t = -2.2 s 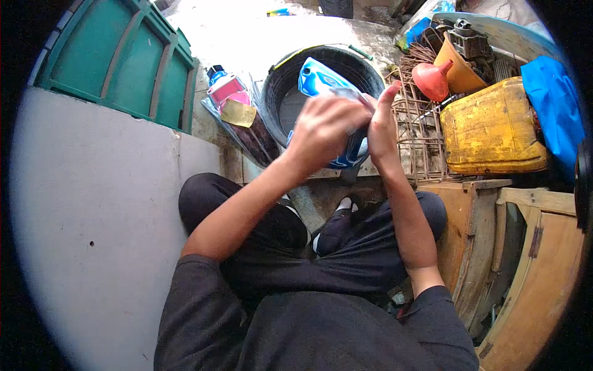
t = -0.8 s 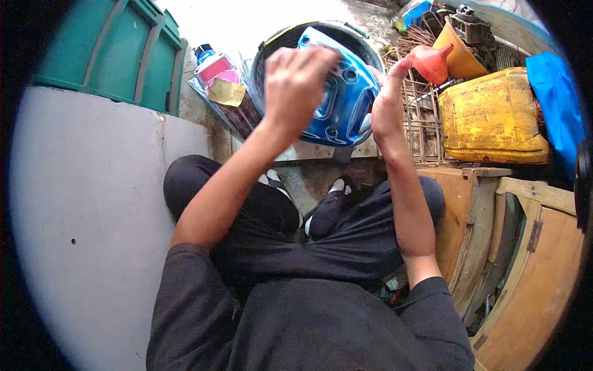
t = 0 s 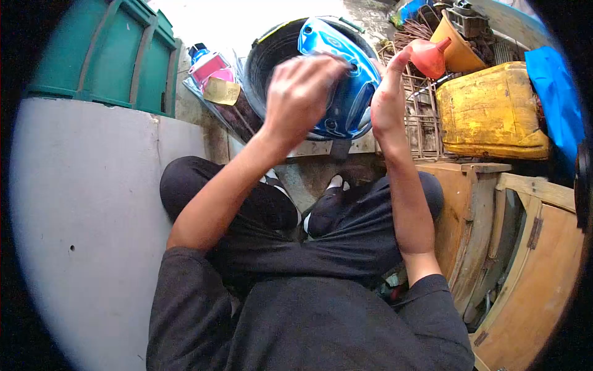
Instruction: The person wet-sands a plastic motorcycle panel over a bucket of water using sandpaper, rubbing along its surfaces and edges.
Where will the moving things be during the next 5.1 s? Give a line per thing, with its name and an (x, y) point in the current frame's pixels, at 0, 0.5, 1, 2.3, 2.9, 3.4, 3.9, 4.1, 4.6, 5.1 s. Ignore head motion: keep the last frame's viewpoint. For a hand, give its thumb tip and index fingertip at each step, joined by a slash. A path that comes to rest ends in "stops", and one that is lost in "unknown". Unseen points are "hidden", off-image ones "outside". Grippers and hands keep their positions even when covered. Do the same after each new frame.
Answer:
blue plastic motorcycle panel: (345, 83) (337, 79) (336, 64) (337, 87) (340, 83) (335, 85) (339, 79) (338, 80) (337, 82) (331, 74)
folded piece of sandpaper: (339, 65) (309, 39) (289, 25) (332, 55) (331, 48) (306, 36) (318, 39) (320, 45) (303, 33) (335, 47)
left hand: (328, 76)/(342, 67) (310, 50)/(315, 39) (292, 35)/(296, 24) (334, 72)/(342, 63) (343, 80)/(356, 67) (325, 61)/(324, 40) (335, 68)/(338, 43) (336, 74)/(339, 48) (322, 58)/(322, 35) (347, 87)/(359, 63)
right hand: (414, 55)/(361, 55) (344, 61)/(339, 60) (367, 50)/(352, 43) (367, 50)/(344, 77) (375, 47)/(352, 75) (367, 52)/(354, 86) (365, 52)/(347, 63) (359, 50)/(344, 56) (375, 50)/(359, 83) (381, 50)/(363, 87)

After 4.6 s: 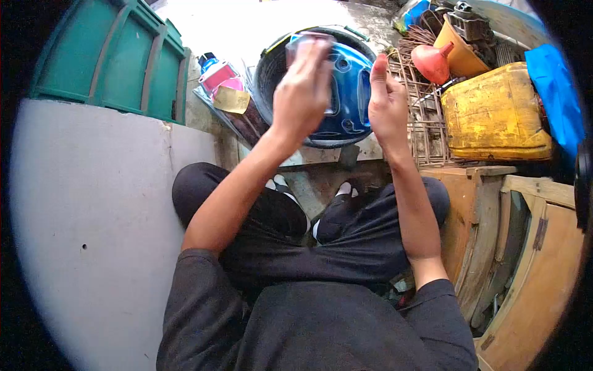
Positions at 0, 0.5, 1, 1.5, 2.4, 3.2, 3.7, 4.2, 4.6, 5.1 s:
blue plastic motorcycle panel: (343, 91) (337, 84) (338, 89) (337, 84) (340, 86) (337, 66) (332, 64) (330, 64) (330, 65) (330, 87)
folded piece of sandpaper: (309, 45) (340, 57) (290, 39) (345, 58) (328, 50) (327, 42) (296, 34) (334, 46) (295, 31) (281, 27)
left hand: (329, 68)/(328, 46) (353, 95)/(363, 72) (308, 56)/(307, 39) (353, 94)/(367, 70) (337, 83)/(347, 57) (331, 74)/(346, 52) (308, 54)/(314, 35) (341, 79)/(351, 55) (306, 46)/(307, 27) (281, 36)/(288, 22)
right hand: (378, 59)/(364, 92) (384, 59)/(368, 96) (373, 62)/(359, 94) (393, 66)/(362, 92) (387, 64)/(355, 85) (339, 88)/(335, 67) (347, 88)/(340, 67) (347, 85)/(345, 68) (344, 88)/(339, 71) (346, 63)/(341, 65)

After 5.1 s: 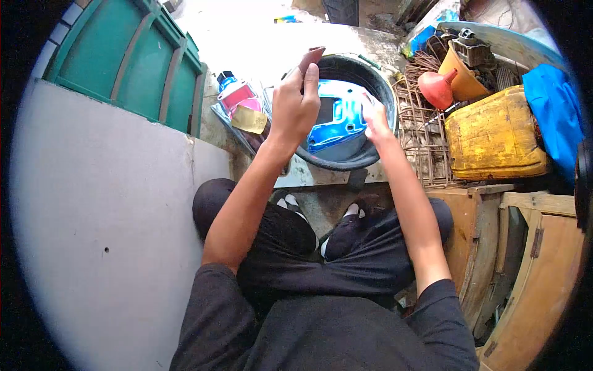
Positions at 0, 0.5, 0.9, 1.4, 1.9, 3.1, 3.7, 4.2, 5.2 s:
blue plastic motorcycle panel: (345, 113) (333, 139) (342, 124) (352, 96) (355, 91) (362, 92) (353, 100) (350, 91) (355, 96)
folded piece of sandpaper: (312, 58) (318, 61) (319, 65) (326, 82) (324, 66) (337, 78) (320, 69) (336, 84) (334, 93)
left hand: (313, 67)/(318, 53) (321, 69)/(324, 60) (322, 76)/(325, 67) (336, 95)/(335, 80) (346, 85)/(338, 60) (363, 110)/(349, 73) (352, 95)/(342, 65) (363, 117)/(351, 80) (356, 111)/(329, 79)
right hand: (360, 91)/(355, 92) (343, 114)/(358, 120) (343, 91)/(349, 102) (371, 81)/(370, 92) (380, 89)/(362, 84) (377, 98)/(364, 85) (374, 103)/(360, 96) (372, 100)/(357, 90) (368, 102)/(352, 90)

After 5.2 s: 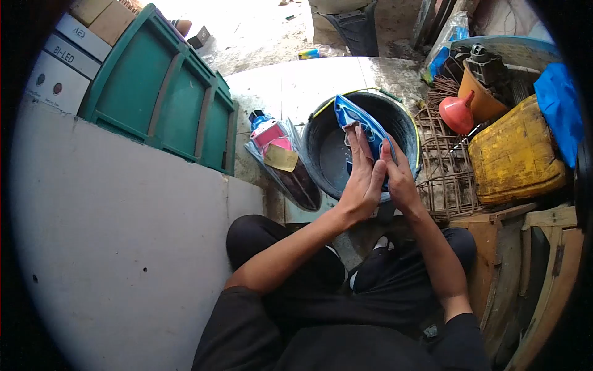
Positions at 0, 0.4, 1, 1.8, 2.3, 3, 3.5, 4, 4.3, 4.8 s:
blue plastic motorcycle panel: (372, 137) (372, 141) (371, 135) (364, 130) (365, 136) (354, 133) stops
folded piece of sandpaper: (354, 135) (341, 116) (353, 132) (344, 120) (343, 121) (332, 114) (345, 125) (345, 124) (340, 122) (340, 121)
left hand: (376, 151)/(350, 122) (349, 124)/(344, 105) (375, 147)/(347, 120) (353, 127)/(347, 114) (351, 129)/(348, 118) (338, 119)/(352, 114) (331, 116)/(352, 110) (333, 120)/(348, 109) (337, 123)/(349, 108) (338, 123)/(350, 110)
right hand: (385, 143)/(370, 131) (386, 142)/(372, 131) (384, 145)/(371, 131) (374, 149)/(366, 133) (371, 157)/(365, 137) (362, 157)/(356, 134) (361, 157)/(359, 130) (360, 156)/(357, 130) (360, 158)/(358, 134) (362, 154)/(360, 129)

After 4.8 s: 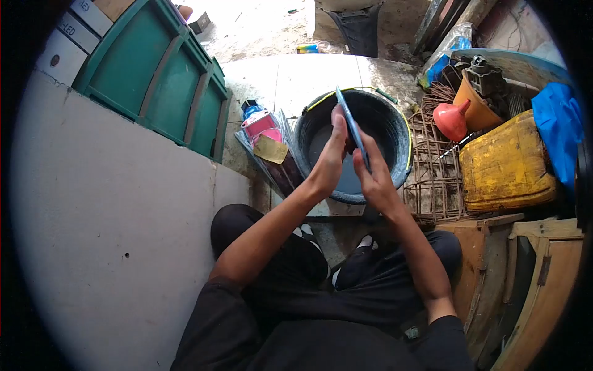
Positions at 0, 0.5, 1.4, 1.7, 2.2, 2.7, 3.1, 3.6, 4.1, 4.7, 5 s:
folded piece of sandpaper: (337, 115) (346, 116) (329, 116) (330, 116) (330, 115) (339, 119) (328, 113) (322, 105) (329, 110) (327, 110) (321, 106)
left hand: (335, 116)/(347, 105) (337, 117)/(349, 106) (327, 112)/(337, 103) (338, 116)/(344, 109) (337, 115)/(341, 107) (332, 112)/(347, 104) (340, 114)/(344, 105) (327, 106)/(339, 103) (326, 110)/(343, 109) (345, 109)/(338, 100) (338, 112)/(332, 100)
right hand: (356, 150)/(356, 124) (359, 145)/(357, 121) (350, 155)/(348, 131) (350, 153)/(349, 127) (350, 157)/(349, 132) (357, 152)/(355, 125) (352, 159)/(347, 128) (351, 165)/(348, 129) (359, 163)/(354, 128) (366, 147)/(355, 127) (362, 152)/(354, 131)

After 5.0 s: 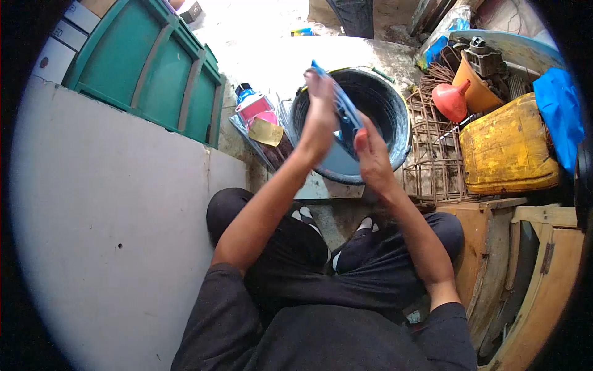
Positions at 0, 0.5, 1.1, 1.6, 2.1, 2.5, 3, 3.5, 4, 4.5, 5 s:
blue plastic motorcycle panel: (343, 109) (353, 99) (352, 95) (347, 105) (348, 106) (351, 103) (360, 108) (345, 114) (357, 107) (351, 114) (349, 113)
folded piece of sandpaper: (314, 83) (343, 103) (334, 91) (314, 79) (320, 92) (336, 106) (327, 89) (304, 83) (343, 105) (307, 78) (312, 91)
left hand: (331, 88)/(326, 78) (370, 120)/(347, 85) (368, 115)/(329, 81) (337, 82)/(317, 71) (344, 103)/(320, 80) (366, 130)/(328, 94) (345, 105)/(323, 76) (313, 83)/(306, 74) (368, 134)/(341, 93) (339, 91)/(309, 67) (338, 100)/(308, 78)
right hand: (358, 129)/(349, 108) (369, 123)/(357, 104) (366, 124)/(354, 101) (366, 127)/(350, 107) (366, 125)/(350, 105) (374, 121)/(353, 104) (380, 123)/(364, 108) (370, 131)/(351, 110) (385, 123)/(363, 104) (378, 126)/(357, 111) (370, 126)/(351, 110)

